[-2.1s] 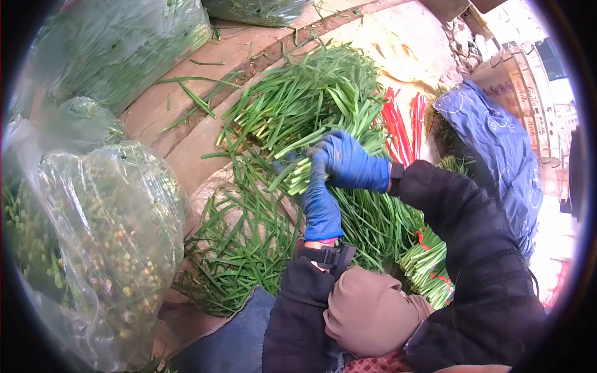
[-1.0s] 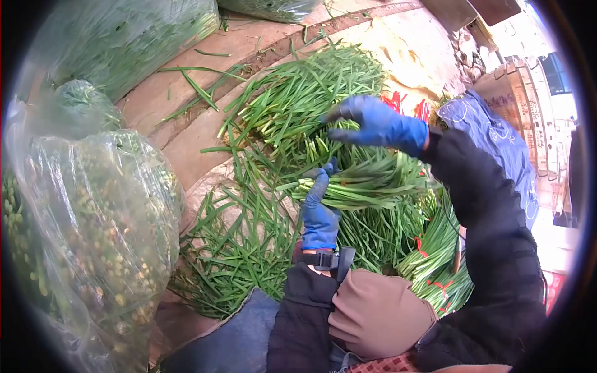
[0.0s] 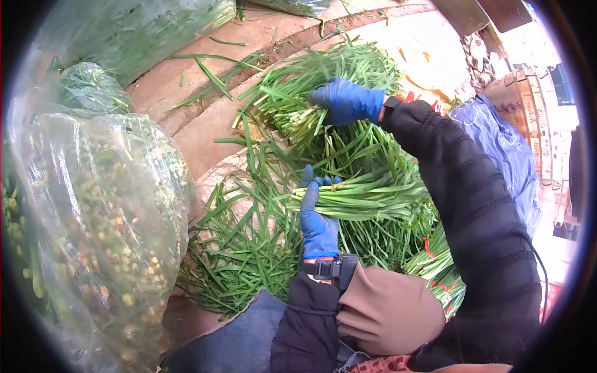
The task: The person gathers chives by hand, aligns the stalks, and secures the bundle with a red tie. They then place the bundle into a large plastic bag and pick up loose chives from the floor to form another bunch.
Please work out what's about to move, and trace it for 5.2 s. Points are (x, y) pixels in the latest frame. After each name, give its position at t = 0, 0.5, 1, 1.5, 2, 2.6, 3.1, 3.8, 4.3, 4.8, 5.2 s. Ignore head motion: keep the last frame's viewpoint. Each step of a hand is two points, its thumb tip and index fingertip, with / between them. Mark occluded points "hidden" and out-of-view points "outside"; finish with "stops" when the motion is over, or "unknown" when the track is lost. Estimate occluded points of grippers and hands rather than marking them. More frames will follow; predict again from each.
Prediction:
bunch of green chives: (364, 200) (372, 191) (367, 194) (371, 200) (370, 217) hidden hidden outside outside outside outside
left hand: (314, 185)/(309, 169) (331, 166)/(321, 157) (325, 177)/(323, 165) (324, 183)/(326, 171) (339, 216)/(324, 187) unknown
right hand: (324, 120)/(316, 104) (338, 161)/(336, 153) (358, 180)/(342, 164) (347, 182)/(343, 175) (314, 129)/(310, 128) unknown

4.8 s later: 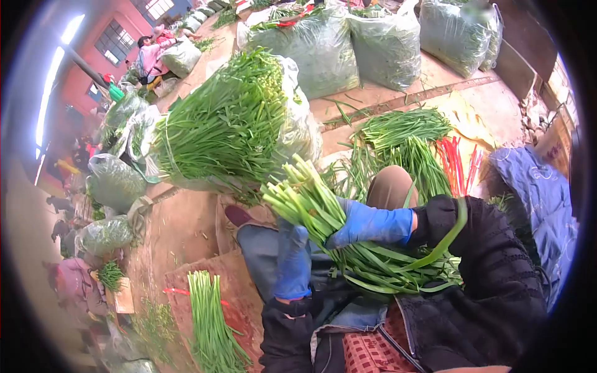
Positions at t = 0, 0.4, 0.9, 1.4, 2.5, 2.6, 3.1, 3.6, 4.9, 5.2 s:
bunch of green chives: (359, 247) (364, 262) (357, 272) (373, 260) (281, 222) (271, 226) (251, 247) (239, 264) (250, 238) (238, 251)
left hand: (296, 218)/(284, 198) (306, 237)/(298, 222) (316, 247)/(304, 225) (300, 242)/(306, 229) (304, 275)/(292, 235) (299, 266)/(289, 234) (264, 265)/(271, 255) (265, 246)/(279, 232) (250, 234)/(229, 207) (178, 250)/(184, 239)
right hand: (328, 247)/(308, 209) (335, 246)/(318, 204) (285, 238)/(271, 233) (276, 257)/(289, 247) (256, 218)/(228, 183) (245, 208)/(226, 173) (319, 198)/(295, 156) (294, 229)/(265, 212) (279, 260)/(250, 248) (274, 191)/(260, 183)

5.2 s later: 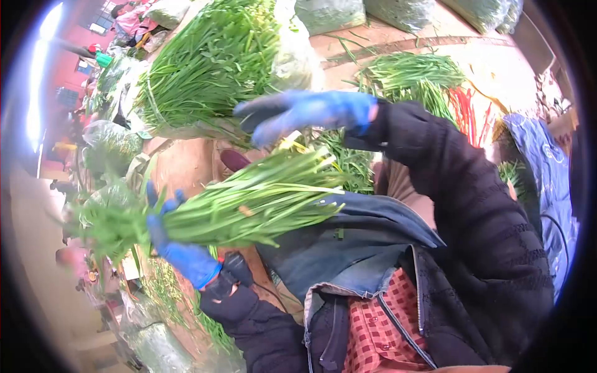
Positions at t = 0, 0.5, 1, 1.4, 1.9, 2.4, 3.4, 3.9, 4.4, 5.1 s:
bunch of green chives: (224, 207) (231, 226) (224, 236) (222, 242) (238, 243) (240, 239) (236, 234) (243, 245) (242, 248) (249, 257)
left hand: (155, 215)/(163, 199) (162, 248)/(159, 232) (175, 278)/(160, 266) (179, 283)/(164, 270) (187, 288)/(185, 282) (184, 297)/(181, 291) (174, 281)/(170, 278) (186, 288)/(185, 288) (185, 291)/(181, 291) (191, 298)/(189, 298)
right hand: (261, 131)/(246, 123) (287, 137)/(284, 145) (292, 171)/(285, 162) (267, 225)/(261, 220) (305, 201)/(298, 194) (282, 200)/(266, 200) (264, 196)/(263, 196) (316, 147)/(314, 137) (261, 194)/(267, 201) (302, 179)/(301, 169)

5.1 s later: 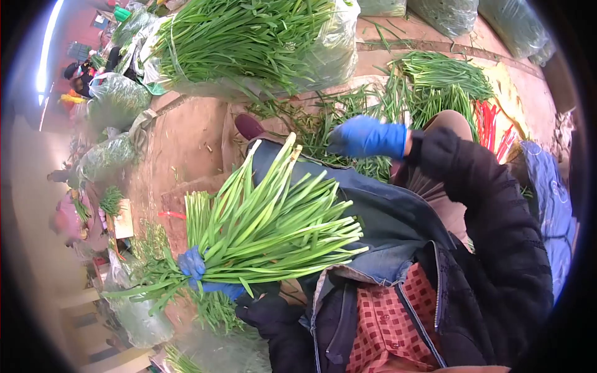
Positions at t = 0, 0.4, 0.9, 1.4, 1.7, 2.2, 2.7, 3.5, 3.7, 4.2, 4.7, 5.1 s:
bunch of green chives: (261, 233) (260, 231) (263, 232) (263, 233) (265, 231) (260, 234) (256, 214) (259, 203) (249, 209) (243, 212) (248, 215) (253, 210)
left hand: (191, 273)/(188, 273) (194, 270)/(189, 268) (197, 271)/(189, 265) (198, 271)/(189, 264) (200, 272)/(191, 263) (199, 281)/(185, 273) (159, 248)/(148, 238) (180, 237)/(179, 219) (185, 247)/(183, 230) (180, 250)/(174, 234) (193, 252)/(192, 241) (190, 243)/(192, 233)
right hand: (334, 157)/(333, 147) (303, 158)/(301, 162) (313, 141)/(312, 132) (302, 153)/(304, 147) (315, 154)/(315, 147) (325, 111)/(325, 112) (333, 154)/(319, 147) (315, 136)/(308, 138) (339, 116)/(332, 122) (331, 200)/(321, 185) (354, 142)/(358, 137) (310, 200)/(293, 182)

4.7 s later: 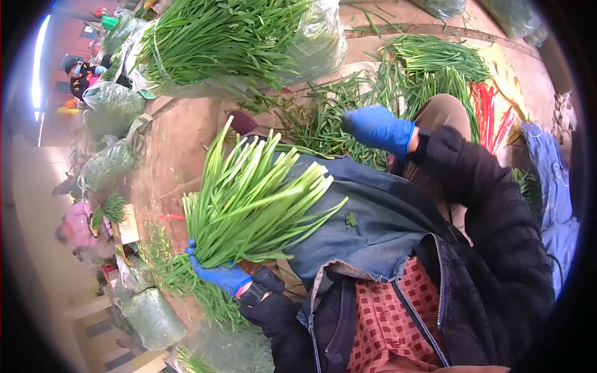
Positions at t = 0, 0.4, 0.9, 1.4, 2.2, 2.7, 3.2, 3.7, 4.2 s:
bunch of green chives: (243, 213) (246, 208) (248, 217) (249, 221) (244, 227) (230, 233) (243, 233) (234, 247) (245, 234)
left hand: (192, 253)/(189, 242) (187, 245)/(188, 235) (188, 261)/(188, 255) (185, 269)/(186, 269) (178, 271)/(175, 267) (182, 276)/(167, 266) (189, 281)/(175, 269) (198, 295)/(180, 280) (187, 270)/(183, 265)
right hand: (343, 133)/(348, 127) (298, 196)/(281, 179) (354, 75)/(352, 87) (309, 147)/(302, 137) (310, 136)/(300, 142) (261, 210)/(266, 205) (343, 107)/(343, 105) (252, 221)/(257, 212) (375, 81)/(356, 86)

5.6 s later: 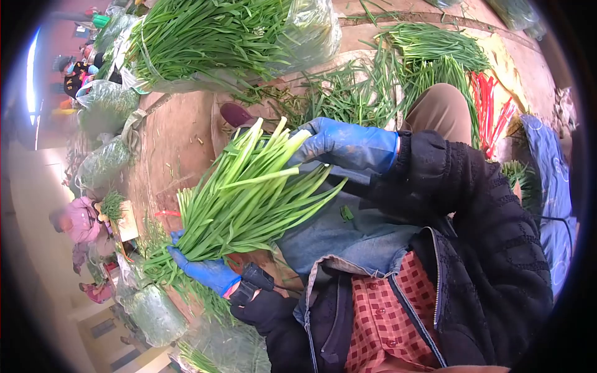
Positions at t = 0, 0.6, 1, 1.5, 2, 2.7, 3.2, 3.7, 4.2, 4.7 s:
bunch of green chives: (241, 203) (240, 207) (240, 202) (239, 201) (239, 215) (239, 214) (240, 216) (169, 204) (240, 76) (250, 190)
left hand: (172, 249)/(173, 232) (183, 251)/(186, 237) (183, 246)/(186, 233) (190, 247)/(191, 233) (179, 263)/(181, 255) (184, 261)/(183, 259) (177, 259)/(178, 251) (100, 202)/(107, 176) (118, 187)/(138, 139) (163, 200)/(158, 163)
right hand: (291, 153)/(275, 156) (329, 82)/(323, 85) (298, 146)/(302, 151) (314, 158)/(302, 145) (361, 100)/(363, 92) (319, 129)/(321, 122) (311, 191)/(309, 179) (232, 223)/(173, 118) (248, 132)/(213, 124) (283, 136)/(250, 123)

